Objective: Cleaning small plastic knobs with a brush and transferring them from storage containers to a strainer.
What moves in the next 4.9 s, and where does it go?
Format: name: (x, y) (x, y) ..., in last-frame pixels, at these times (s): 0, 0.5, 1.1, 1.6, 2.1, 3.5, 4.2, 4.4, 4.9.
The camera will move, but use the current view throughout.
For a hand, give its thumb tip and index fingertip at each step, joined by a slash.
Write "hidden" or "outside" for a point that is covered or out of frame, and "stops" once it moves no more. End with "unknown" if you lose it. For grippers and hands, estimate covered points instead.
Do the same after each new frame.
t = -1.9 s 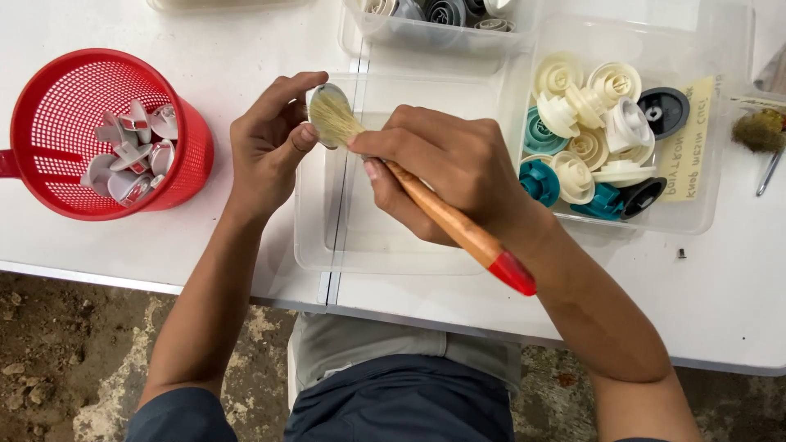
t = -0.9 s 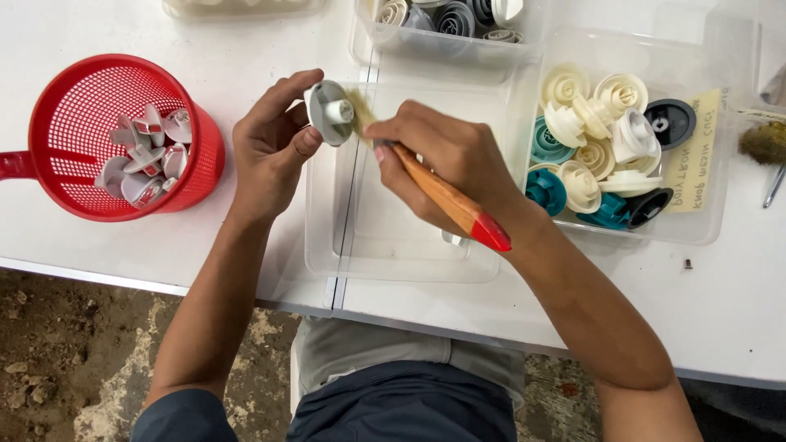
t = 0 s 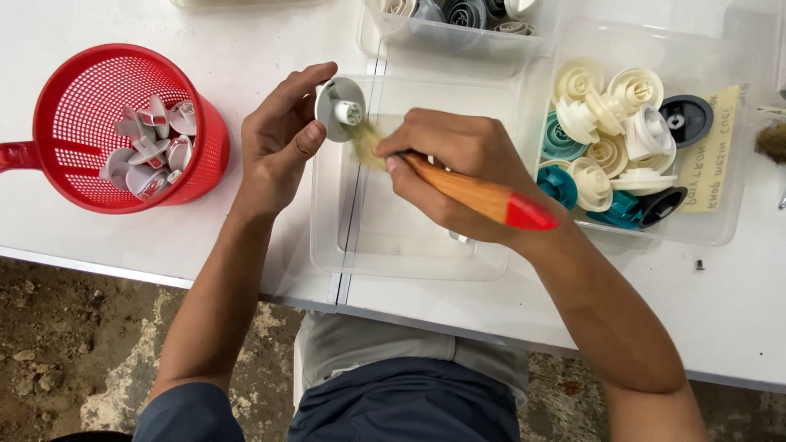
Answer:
wooden paintbrush with red tip: (448, 184) (465, 173) (447, 176) (427, 182) (446, 186) (472, 162) (459, 174) (492, 162) (458, 163)
white knob with chrome strip: (340, 108) (332, 101) (343, 106) (334, 107) (337, 114) (336, 103) (355, 119) (350, 111) (347, 118)
left hand: (320, 126)/(330, 70) (318, 125)/(319, 64) (338, 123)/(344, 77) (331, 125)/(334, 78) (352, 143)/(347, 91) (333, 123)/(306, 76) (350, 135)/(344, 97) (339, 129)/(330, 85) (337, 136)/(330, 94)
right hand: (389, 155)/(381, 157) (401, 144)/(387, 145) (390, 149)/(377, 136) (386, 144)/(374, 133) (393, 144)/(374, 135) (418, 118)/(403, 114) (411, 136)/(392, 135) (431, 133)/(423, 124) (405, 126)/(395, 107)

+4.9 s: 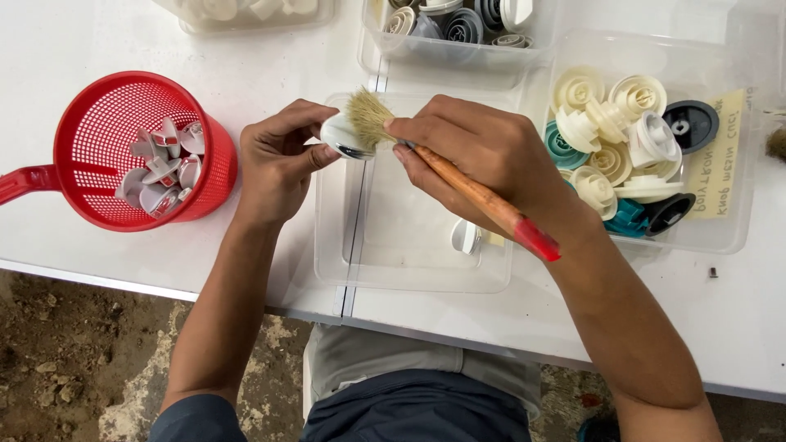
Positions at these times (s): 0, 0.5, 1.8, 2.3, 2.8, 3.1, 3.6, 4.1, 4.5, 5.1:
wooden paintbrush with red tip: (454, 178) (444, 182) (435, 189) (431, 189) (441, 187) (465, 182) (443, 198) (441, 193) (429, 194) (431, 212)
white knob with chrome strip: (348, 135) (349, 137) (330, 104) (325, 132) (340, 131) (325, 130) (333, 133) (357, 115) (351, 108) (353, 123)
left hand: (339, 152)/(331, 113) (344, 153)/(334, 114) (321, 121)/(320, 93) (295, 114)/(341, 105) (347, 149)/(342, 114) (321, 128)/(319, 151) (322, 117)/(299, 114) (344, 142)/(342, 95) (340, 141)/(332, 95) (337, 145)/(341, 105)
right hand: (401, 144)/(390, 126) (399, 145)/(387, 135) (385, 163)/(372, 153) (378, 171)/(368, 157) (387, 168)/(373, 152) (395, 160)/(387, 143) (385, 166)/(374, 153) (386, 170)/(379, 161) (389, 161)/(371, 152) (398, 169)/(391, 174)

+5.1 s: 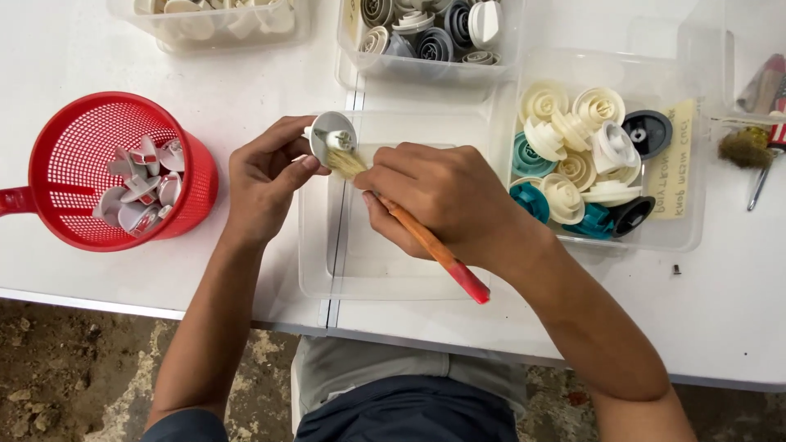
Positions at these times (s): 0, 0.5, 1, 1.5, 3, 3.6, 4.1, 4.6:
wooden paintbrush with red tip: (408, 222) (417, 208) (475, 171) (427, 204) (450, 203) stops
white knob with chrome strip: hidden hidden hidden hidden (382, 147) (369, 129) (378, 133) (377, 135)
white knob with chrome strip: hidden hidden hidden hidden (342, 140) (328, 132) (336, 138) (333, 138)
left hand: (317, 160)/(320, 122) (306, 154)/(305, 118) (154, 147)/(170, 121) (176, 181)/(161, 149) (375, 134)/(380, 117) (356, 122)/(358, 100) (365, 128)/(370, 108) (363, 130)/(363, 110)
right hand: (375, 182)/(368, 187) (398, 171)/(393, 179) (434, 138)/(430, 140) (392, 172)/(388, 178) (417, 171)/(416, 148) (410, 162)/(401, 161) (416, 166)/(410, 168) (418, 169)/(412, 174)

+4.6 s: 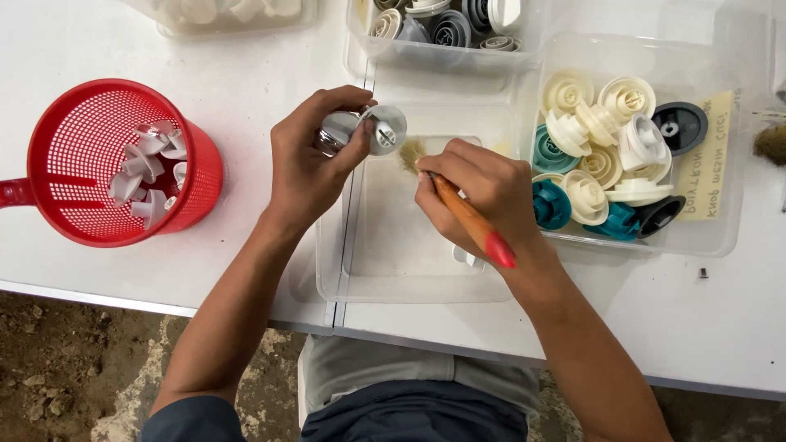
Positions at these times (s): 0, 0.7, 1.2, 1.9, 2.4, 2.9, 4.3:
wooden paintbrush with red tip: (456, 204) (455, 200) (457, 200) (465, 204) (467, 187) (473, 176) (479, 189)
white knob with chrome strip: (383, 129) (382, 138) (385, 129) (382, 125) (394, 136) (410, 149) (366, 138)
white knob with chrome strip: (336, 131) (344, 139) (344, 135) (341, 131) (348, 138) (354, 157) (322, 141)
left hand: (368, 123)/(368, 101) (374, 128)/(381, 108) (372, 125)/(377, 103) (369, 119)/(373, 95) (382, 130)/(389, 105) (381, 154)/(399, 115) (351, 134)/(358, 117)
right hand: (426, 166)/(420, 171) (418, 159)/(412, 153) (415, 158)/(409, 158) (422, 158)/(412, 155) (413, 166)/(422, 125) (408, 176)/(436, 115) (441, 151)/(435, 128)

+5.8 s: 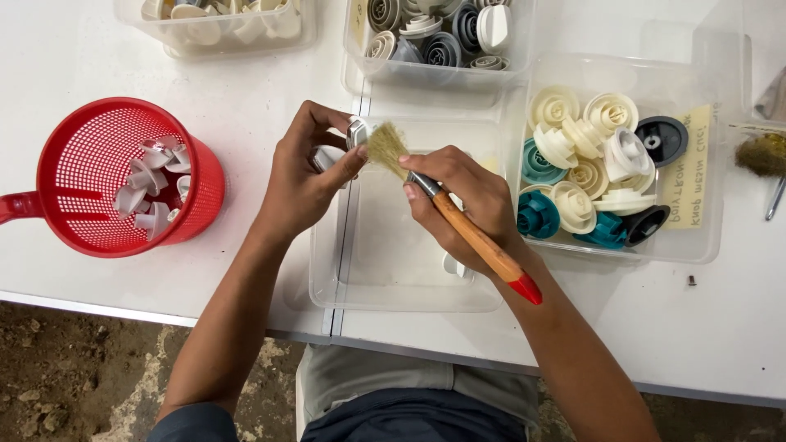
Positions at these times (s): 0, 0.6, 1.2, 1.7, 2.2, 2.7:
wooden paintbrush with red tip: (452, 214) (460, 206) (467, 219) (484, 208) (462, 207) (455, 212)
white knob with chrome strip: (361, 135) (368, 137) (382, 149) (396, 181) stops
white knob with chrome strip: (327, 158) (325, 160) (333, 164) (327, 152) (359, 146) (356, 142)
left hand: (366, 148)/(346, 131) (365, 147)/(351, 126) (371, 155)/(354, 138) (326, 175)/(334, 130) (353, 160)/(365, 108) (356, 154)/(366, 114)
right hand: (409, 180)/(397, 164) (406, 183)/(399, 171) (412, 190)/(399, 189) (436, 164)/(421, 155) (411, 177)/(402, 163) (405, 186)/(401, 166)

